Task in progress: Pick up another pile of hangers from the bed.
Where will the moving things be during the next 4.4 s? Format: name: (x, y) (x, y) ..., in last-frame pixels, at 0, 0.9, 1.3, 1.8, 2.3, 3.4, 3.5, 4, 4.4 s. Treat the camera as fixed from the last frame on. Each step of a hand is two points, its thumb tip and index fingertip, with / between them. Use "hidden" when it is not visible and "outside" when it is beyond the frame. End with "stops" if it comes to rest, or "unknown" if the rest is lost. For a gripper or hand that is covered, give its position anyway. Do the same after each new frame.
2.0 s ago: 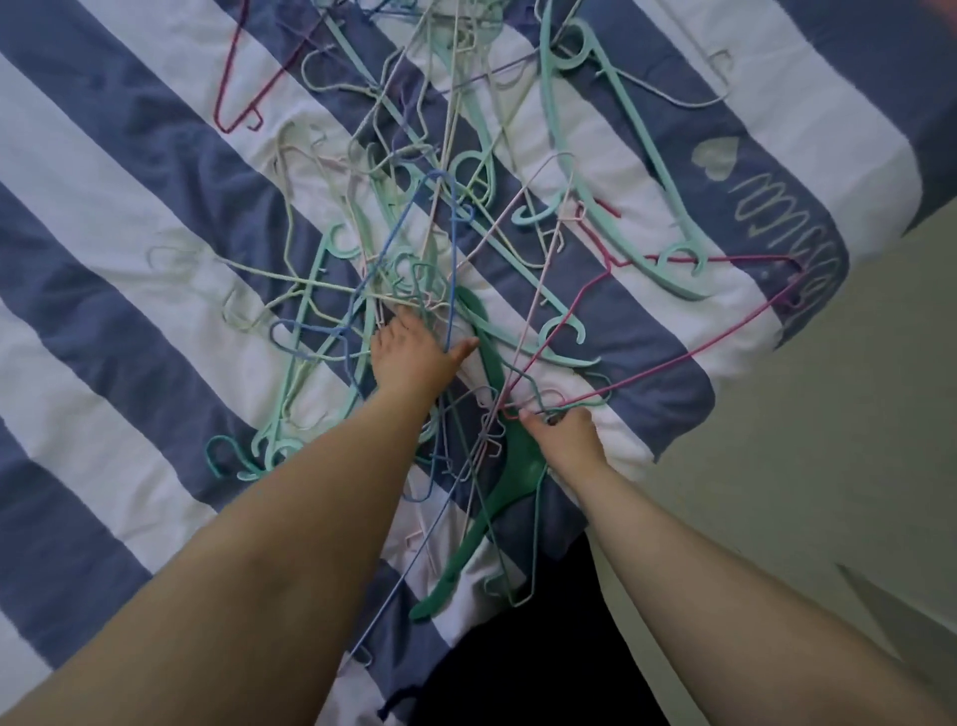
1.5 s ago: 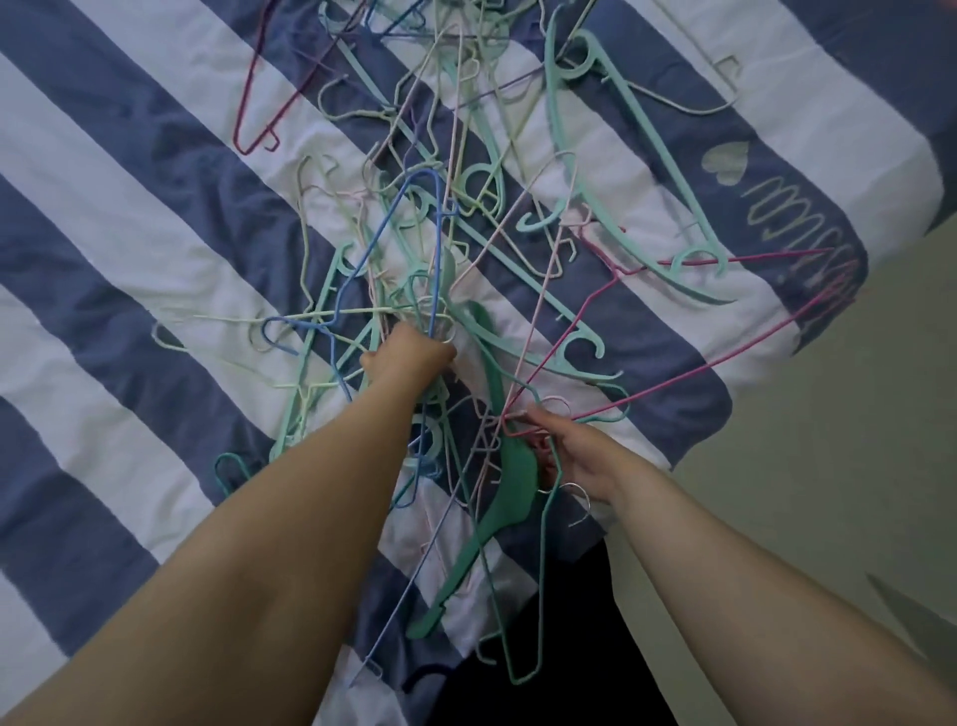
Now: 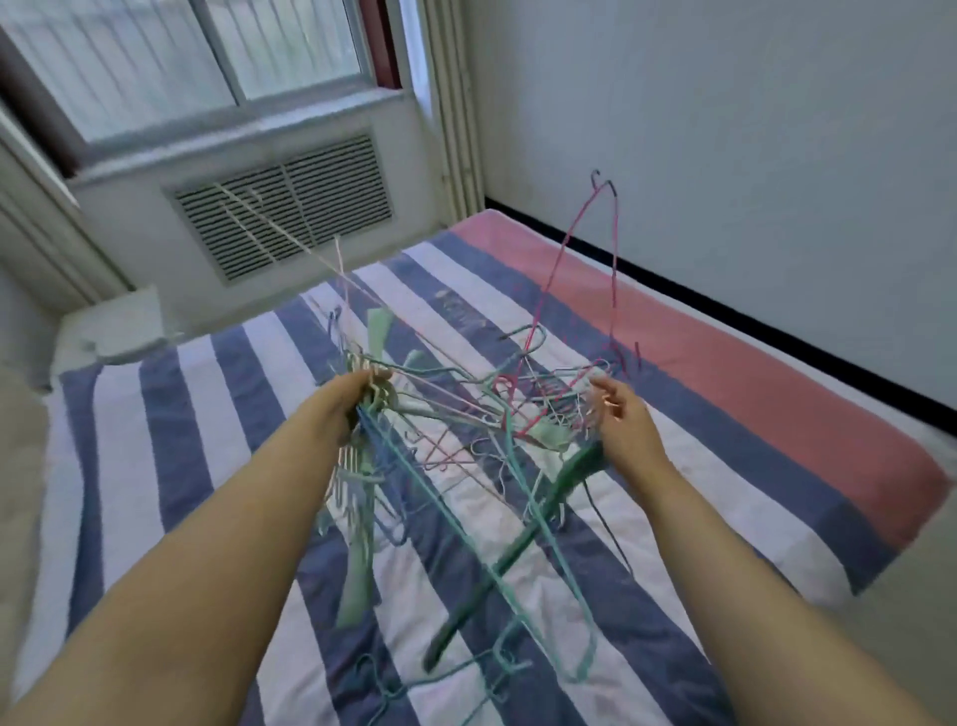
bunch of tangled hangers: (441, 434) (350, 466) (364, 455) (391, 458) (407, 476) (369, 493) (364, 495) (443, 568) (459, 615)
mint green plastic hanger: hidden hidden hidden hidden (492, 455) (590, 478) (604, 489) (646, 504) (737, 577)
mint green plastic hanger: hidden hidden hidden hidden hidden hidden (411, 605) (490, 680) (509, 664)
dark green plastic hanger: (553, 494) (567, 554) stops
magenta wire hanger: (576, 307) (266, 341) (285, 337) (404, 397) (692, 528) stops
left hand: (388, 374)/(390, 387) (353, 430)/(354, 442) (368, 420)/(371, 424) (411, 428)/(390, 435) (407, 434)/(392, 452) unknown
right hand: (581, 385)/(576, 386) (425, 368)/(426, 353) (503, 421)/(482, 458) (547, 394)/(557, 385) (494, 451)/(519, 425) (621, 485)/(629, 464) (628, 491)/(630, 492) (635, 482)/(630, 482) (731, 571)/(731, 543)

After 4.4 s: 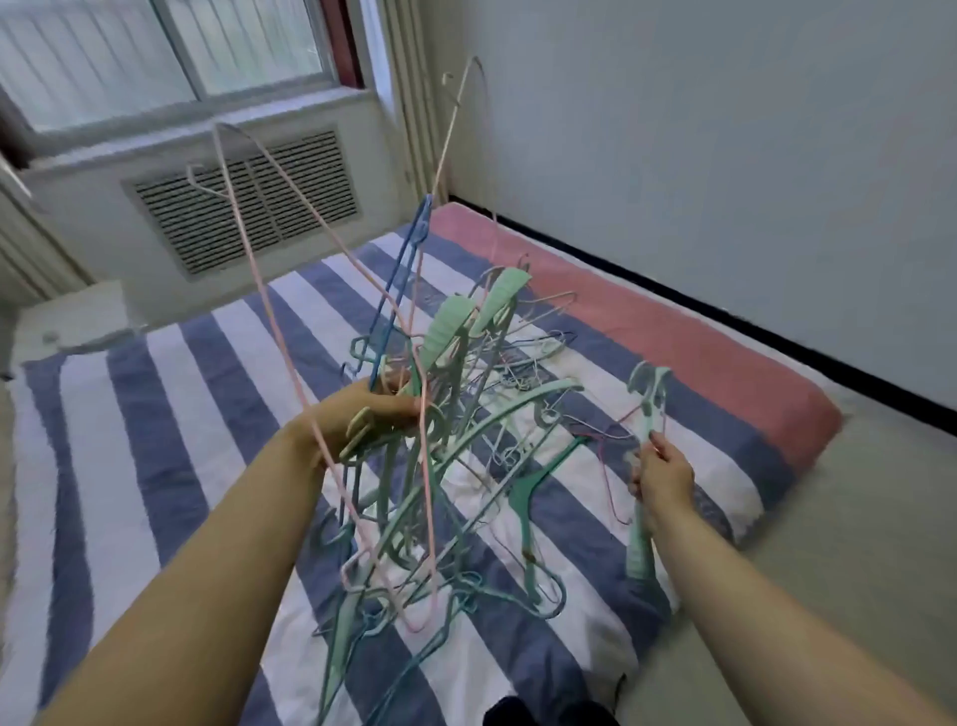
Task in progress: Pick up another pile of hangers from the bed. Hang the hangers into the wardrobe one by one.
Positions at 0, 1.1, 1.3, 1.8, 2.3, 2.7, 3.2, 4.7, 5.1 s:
bunch of tangled hangers: (426, 434) outside outside hidden hidden hidden hidden hidden hidden
left hand: (440, 418)/(433, 406) outside outside unknown
right hand: (642, 451)/(644, 434) outside outside unknown

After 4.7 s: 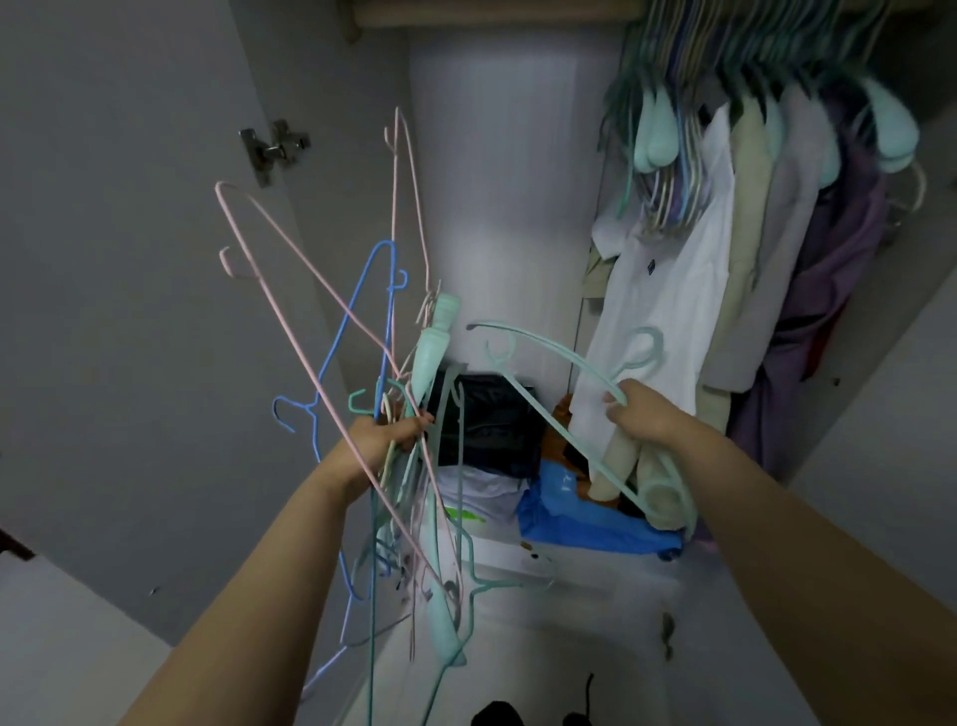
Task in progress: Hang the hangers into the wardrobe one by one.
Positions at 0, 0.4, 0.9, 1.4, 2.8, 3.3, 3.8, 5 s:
bunch of tangled hangers: (411, 449) (434, 366) (454, 291) (451, 289) (388, 365) (402, 352) (414, 341) (408, 400)
mint green plastic hanger: (591, 404) (575, 301) (574, 85) (580, 94) (609, 136) stops
mint green plastic hanger: hidden hidden hidden hidden (457, 416) (476, 401) (493, 387) (512, 443)
light pink wire hanger: hidden hidden hidden hidden (425, 480) (458, 457) (495, 431) (498, 437)
left hand: (428, 417)/(423, 430) (457, 337)/(444, 358) (470, 268)/(468, 277) (470, 273)/(458, 288) (388, 329)/(401, 333) unknown
right hand: (605, 406)/(604, 407) (546, 276)/(541, 278) (583, 36)/(565, 30) (596, 49)/(582, 65) (449, 540)/(458, 544) unknown

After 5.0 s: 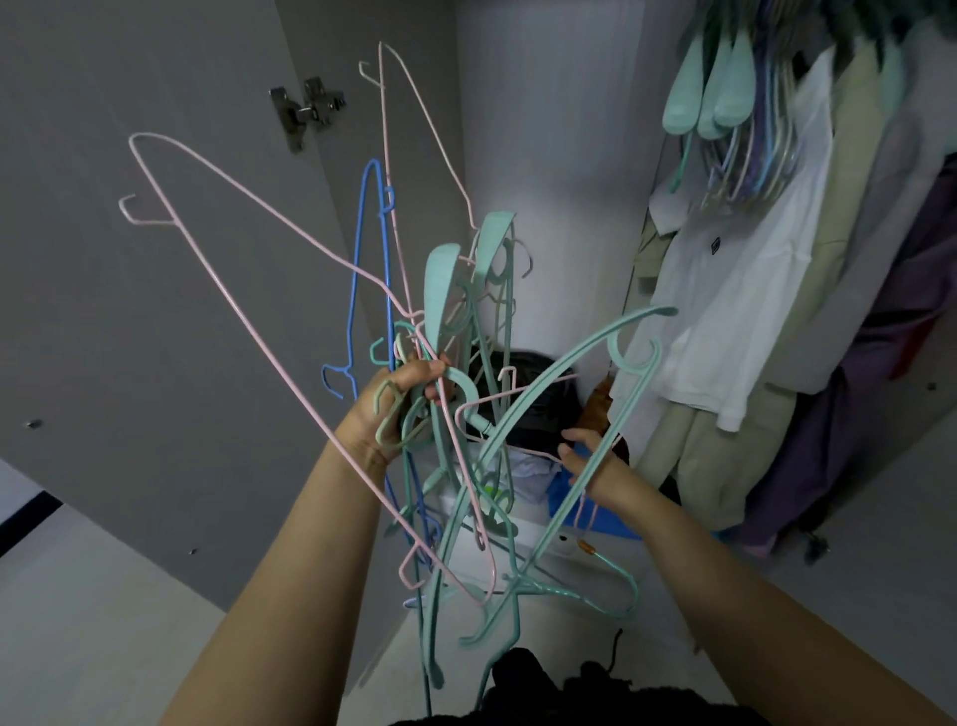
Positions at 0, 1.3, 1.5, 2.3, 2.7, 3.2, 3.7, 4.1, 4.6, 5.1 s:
bunch of tangled hangers: (437, 389) (451, 402) (450, 406) (456, 403) (459, 399) (457, 405) (470, 407) (466, 409) (482, 420) (480, 404)
mint green plastic hanger: (546, 442) (577, 452) (600, 425) (581, 368) (606, 365) (619, 374) (618, 432) (631, 411) (652, 393) (661, 371)
light pink wire hanger: (531, 427) (537, 447) (564, 427) (530, 395) (546, 417) (538, 423) (538, 435) (546, 428) (555, 426) (558, 411)
left hand: (446, 371)/(444, 377) (471, 376)/(486, 373) (467, 378)/(477, 377) (499, 387)/(504, 369) (498, 389)/(507, 383) (507, 386)/(518, 380) (523, 389)/(520, 387) (517, 396)/(516, 402) (529, 402)/(530, 418) (530, 383)/(533, 392)
right hand: (560, 446)/(562, 437) (513, 406)/(533, 412) (544, 378)/(558, 387) (492, 349)/(515, 331) (508, 371)/(538, 348) (510, 380)/(532, 348) (496, 372)/(495, 330) (525, 317)/(518, 309) (553, 345)/(520, 333) (549, 308)/(527, 282)

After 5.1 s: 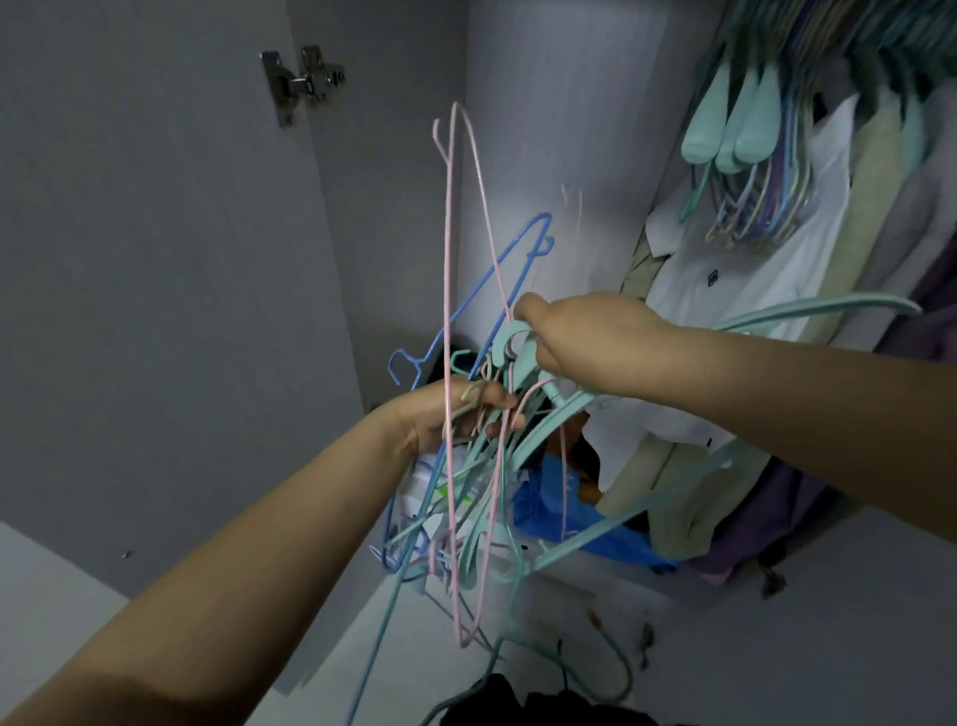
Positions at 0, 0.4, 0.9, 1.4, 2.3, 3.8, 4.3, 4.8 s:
bunch of tangled hangers: (464, 427) (465, 441) (473, 450) (468, 428) (449, 427) (437, 411) (445, 400) (458, 382)
mint green plastic hanger: (658, 412) (645, 404) (652, 406) (630, 454) (597, 324) (582, 405) (673, 388) (709, 303)
light pink wire hanger: (546, 442) (548, 449) (551, 457) (556, 445) (541, 354) (488, 369) (494, 368) (501, 346)
left hand: (518, 408)/(521, 419) (513, 417)/(522, 428) (539, 433)/(530, 441) (520, 404)/(515, 414) (487, 405)/(491, 409) (473, 398)/(475, 414) (474, 391)/(476, 398) (490, 373)/(483, 382)
right hand: (547, 332)/(525, 300) (561, 352)/(506, 336) (544, 383)/(518, 353) (514, 353)/(537, 348) (510, 286)/(521, 294) (612, 340)/(627, 359) (709, 324)/(755, 318) (744, 234)/(714, 246)

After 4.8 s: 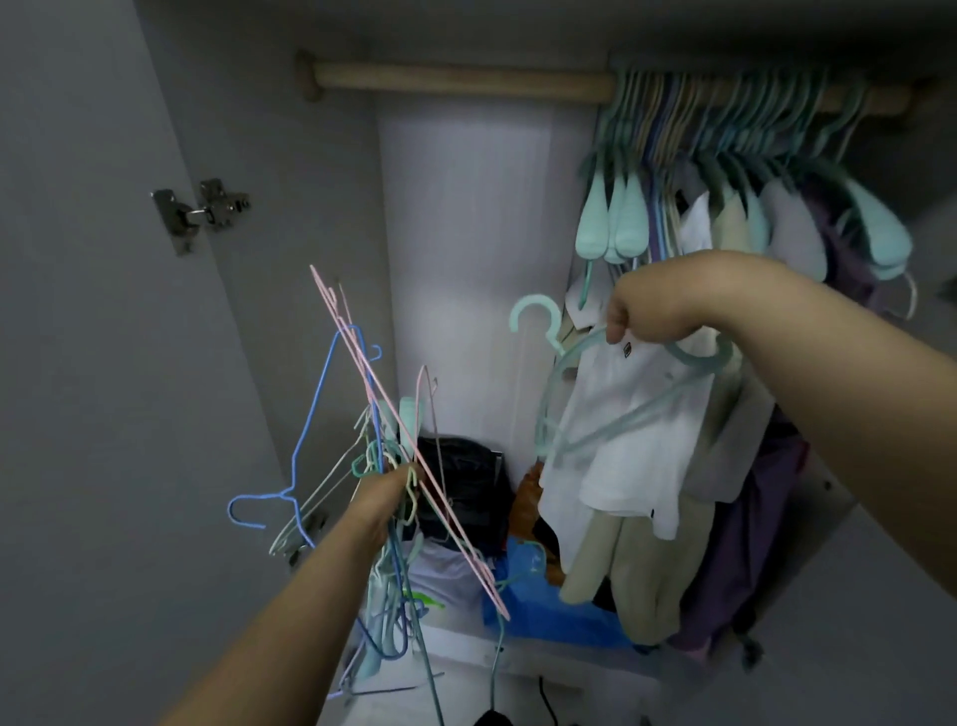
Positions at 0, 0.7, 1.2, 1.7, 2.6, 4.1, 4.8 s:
bunch of tangled hangers: (392, 486) (440, 394) (438, 383) (424, 400) (441, 483) (411, 466) (353, 497)
mint green plastic hanger: (621, 382) (549, 154) (533, 166) (588, 209) stops
light pink wire hanger: (434, 442) (472, 334) (481, 320) (473, 337) (503, 419) (505, 358) (508, 389)
left hand: (426, 471)/(419, 483) (472, 373)/(474, 386) (474, 367)/(473, 380) (456, 377)/(455, 386) (466, 462)/(468, 464) (430, 446)/(459, 450) (387, 476)/(382, 484)
right hand: (636, 319)/(615, 329) (546, 133)/(540, 105) (527, 126)/(510, 111) (589, 185)/(592, 151) (503, 363)/(513, 323) (521, 466)/(554, 429) (516, 375)/(519, 384)

